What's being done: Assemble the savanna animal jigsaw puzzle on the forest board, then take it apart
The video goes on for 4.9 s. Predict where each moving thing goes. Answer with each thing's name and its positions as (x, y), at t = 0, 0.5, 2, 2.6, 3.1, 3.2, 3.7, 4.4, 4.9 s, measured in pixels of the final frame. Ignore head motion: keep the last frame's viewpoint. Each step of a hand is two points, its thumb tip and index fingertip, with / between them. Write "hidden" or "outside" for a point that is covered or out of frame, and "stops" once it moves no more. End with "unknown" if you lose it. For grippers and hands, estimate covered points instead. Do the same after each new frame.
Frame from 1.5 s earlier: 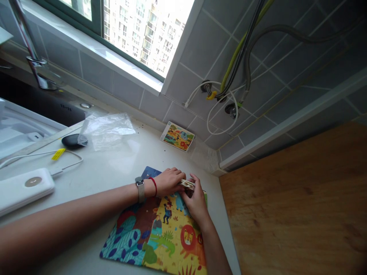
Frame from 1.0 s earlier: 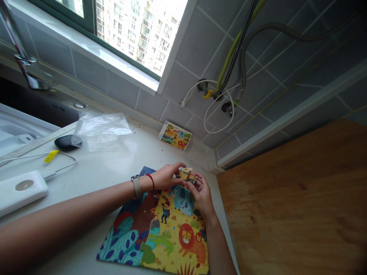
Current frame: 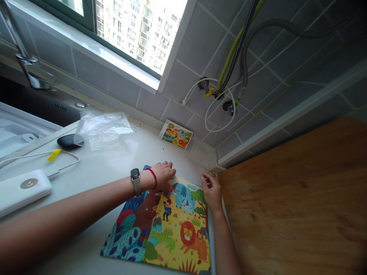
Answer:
bunch of blue, cream and green puzzle pieces: (183, 192) (179, 184) (179, 194) (173, 219) (175, 221) (175, 222) (177, 215) (177, 217) (179, 214)
left hand: (168, 197)/(172, 177) (168, 186)/(177, 175) (166, 201)/(175, 187) (160, 237)/(163, 208) (160, 239)/(168, 206) (161, 240)/(168, 206) (166, 229)/(165, 203) (163, 234)/(168, 203) (164, 230)/(168, 208)
right hand: (202, 176)/(201, 174) (181, 188)/(181, 176) (178, 199)/(179, 179) (177, 201)/(179, 179) (177, 201)/(178, 179) (177, 201)/(178, 179) (177, 200)/(178, 180) (175, 221)/(176, 180) (175, 222)/(176, 181)

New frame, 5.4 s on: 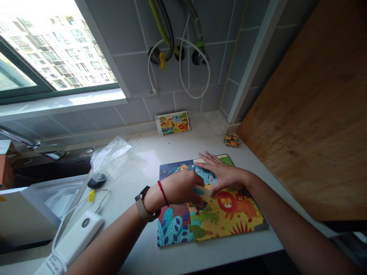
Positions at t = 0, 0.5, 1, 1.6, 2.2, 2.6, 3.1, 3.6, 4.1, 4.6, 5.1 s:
bunch of blue, cream and green puzzle pieces: (201, 192) (206, 206) (212, 222) (201, 170) (204, 165) (204, 160) (208, 173) (210, 170) (209, 173) (207, 171) (200, 169)
right hand: (210, 197)/(194, 164) (210, 199)/(193, 164) (209, 195)/(194, 164) (217, 150)/(210, 145) (213, 165)/(207, 150) (211, 157)/(207, 151) (209, 169)/(210, 166) (209, 164)/(205, 164) (213, 177)/(205, 166) (214, 181)/(208, 168) (207, 179)/(206, 170)

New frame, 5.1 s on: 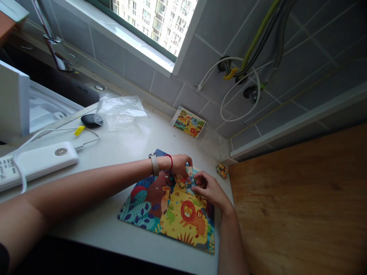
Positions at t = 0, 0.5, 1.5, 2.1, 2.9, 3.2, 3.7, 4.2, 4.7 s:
savanna jigsaw section with lions: (188, 212) (177, 202) (177, 204) (181, 206) (184, 207) stops
bunch of blue, cream and green puzzle pieces: (189, 176) (177, 166) (176, 175) (171, 190) (171, 192) (172, 198) (172, 204) (172, 211) (186, 169)
left hand: (188, 183)/(190, 170) (171, 174)/(178, 165) (170, 181)/(175, 176) (166, 201)/(169, 189) (164, 203)/(176, 187) (165, 209)/(175, 197) (155, 234)/(168, 211) (159, 226)/(172, 205) (189, 181)/(193, 163)
right hand: (190, 188)/(193, 180) (180, 180)/(180, 182) (171, 193)/(179, 179) (183, 185)/(179, 182) (183, 187)/(180, 183) (187, 183)/(180, 181) (183, 183)/(178, 180) (185, 180)/(182, 175) (200, 166)/(195, 162)

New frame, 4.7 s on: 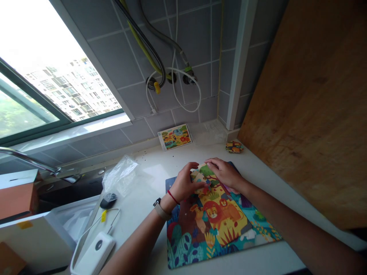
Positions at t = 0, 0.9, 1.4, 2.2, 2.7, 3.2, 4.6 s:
bunch of blue, cream and green puzzle pieces: (198, 176) (197, 172) (192, 176) (195, 179) (236, 141) (226, 146) (206, 156)
left hand: (207, 185)/(199, 167) (203, 179)/(198, 163) (194, 167)/(194, 159) (207, 183)/(203, 166) (216, 207)/(211, 172) (217, 214)/(214, 175) unknown
right hand: (208, 164)/(202, 163) (205, 165)/(207, 161) (199, 178)/(203, 164) (206, 184)/(198, 170) (232, 141)/(238, 129) (231, 147)/(238, 133) (199, 197)/(196, 183)

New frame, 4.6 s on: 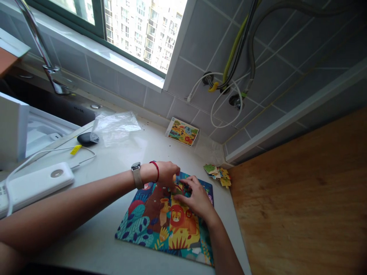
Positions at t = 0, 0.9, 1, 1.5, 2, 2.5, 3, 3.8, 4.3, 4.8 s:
savanna jigsaw section with lions: (182, 219) (181, 217) (185, 208) (189, 195) (187, 197) (189, 198) (186, 185) (183, 180) (190, 179) (191, 180)
right hand: (175, 194)/(178, 181) (183, 189)/(187, 186) (190, 183)/(193, 181) (204, 175)/(205, 172) (196, 177)/(201, 174) (203, 173)/(206, 168) (196, 179)/(196, 172) (187, 184)/(191, 181) (189, 180)/(192, 177) (190, 183)/(189, 180)

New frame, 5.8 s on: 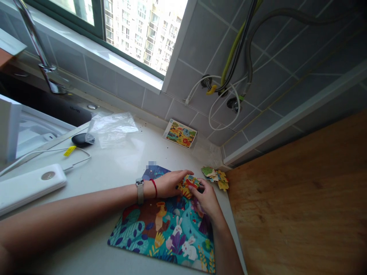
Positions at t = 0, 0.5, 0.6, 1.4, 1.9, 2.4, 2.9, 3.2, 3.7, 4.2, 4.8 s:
savanna jigsaw section with lions: (190, 184) (191, 184) (191, 183) (189, 181) (203, 176) (221, 176) (218, 176) (222, 176) (228, 180) stops
bunch of blue, cream and green puzzle pieces: (210, 173) (210, 173) (210, 173) (210, 173) (210, 173) (210, 173) (213, 175) (218, 176) (226, 178) (227, 178) (229, 179)
left hand: (181, 194)/(193, 175) (180, 194)/(195, 170) (180, 194)/(196, 170) (187, 190)/(192, 165) (183, 185)/(189, 166) (183, 182)/(189, 172) (208, 184)/(211, 170) (208, 174)/(213, 172) (216, 167)/(223, 164) unknown
right hand: (188, 185)/(192, 180) (189, 183)/(195, 173) (189, 183)/(193, 173) (185, 185)/(187, 175) (200, 178)/(206, 170) (217, 177)/(221, 173) (220, 181)/(217, 174) (221, 181)/(217, 172) (214, 183)/(208, 182) (200, 186)/(193, 183) (197, 181)/(192, 179)

